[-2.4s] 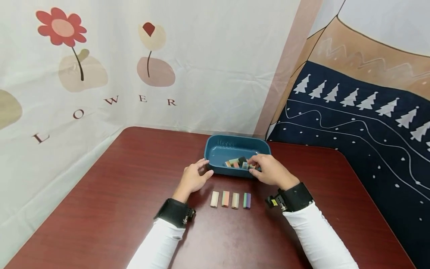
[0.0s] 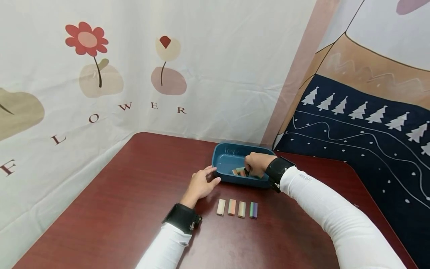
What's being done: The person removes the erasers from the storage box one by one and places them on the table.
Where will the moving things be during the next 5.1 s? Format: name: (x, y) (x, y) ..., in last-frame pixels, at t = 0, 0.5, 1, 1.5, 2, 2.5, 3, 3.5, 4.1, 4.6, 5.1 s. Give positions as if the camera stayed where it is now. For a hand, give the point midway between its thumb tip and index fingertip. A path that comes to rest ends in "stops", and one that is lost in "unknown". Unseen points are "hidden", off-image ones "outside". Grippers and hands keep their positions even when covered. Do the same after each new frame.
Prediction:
light blue eraser: hidden hidden (258, 167) (262, 176) (264, 201) (265, 209) stops
right hand: (254, 171) (254, 171) (260, 165) (263, 174) (265, 196) (266, 204) (264, 204) (264, 204) (254, 179) (248, 165) (249, 167)

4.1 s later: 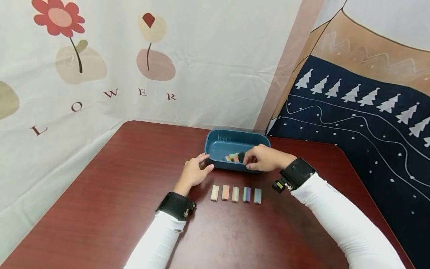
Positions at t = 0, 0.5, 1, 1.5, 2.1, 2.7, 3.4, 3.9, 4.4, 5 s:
black eraser: (241, 157) (241, 157) (241, 157) (244, 160) (244, 160) (245, 155) (256, 155) (263, 169) (267, 185) (267, 196)
right hand: (247, 167) (242, 153) (242, 155) (244, 158) (245, 158) (246, 153) (257, 153) (266, 167) (270, 182) (271, 193)

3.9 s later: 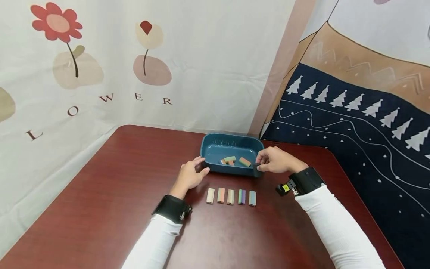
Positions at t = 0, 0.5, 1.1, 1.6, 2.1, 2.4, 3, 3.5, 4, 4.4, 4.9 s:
black eraser: (256, 170) (260, 186) (261, 197) stops
right hand: (260, 168) (263, 184) (264, 194) (264, 194) (265, 194) (265, 189) (254, 157) (246, 154) (245, 159) (246, 164) (242, 164)

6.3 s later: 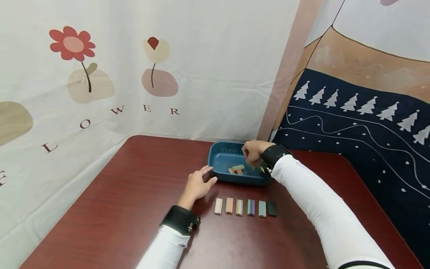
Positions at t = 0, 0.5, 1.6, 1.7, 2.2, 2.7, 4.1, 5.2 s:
green and orange striped eraser: (253, 164) (263, 169) (282, 199) (282, 201) (282, 206) stops
right hand: (250, 162) (261, 166) (281, 195) (282, 196) (282, 201) (282, 203) (248, 156) (238, 172)

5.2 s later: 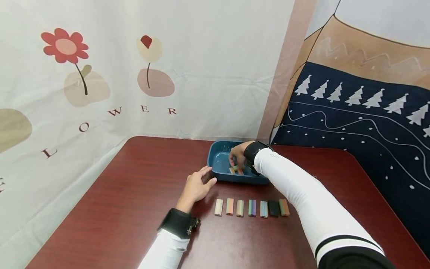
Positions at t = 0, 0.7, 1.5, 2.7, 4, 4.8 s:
yellow and green eraser: (237, 167) (237, 167) (237, 162) (268, 176) (296, 203) (297, 204)
right hand: (238, 172) (237, 171) (236, 163) (269, 173) (297, 198) (300, 199)

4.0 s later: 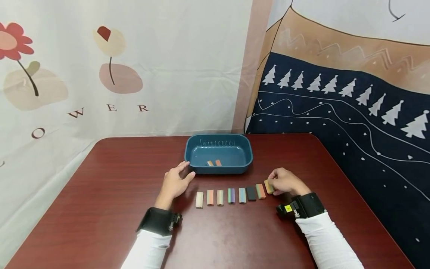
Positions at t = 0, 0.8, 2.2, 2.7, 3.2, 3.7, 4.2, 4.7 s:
right hand: (271, 183) (273, 183) (229, 148) (216, 159) (222, 165) stops

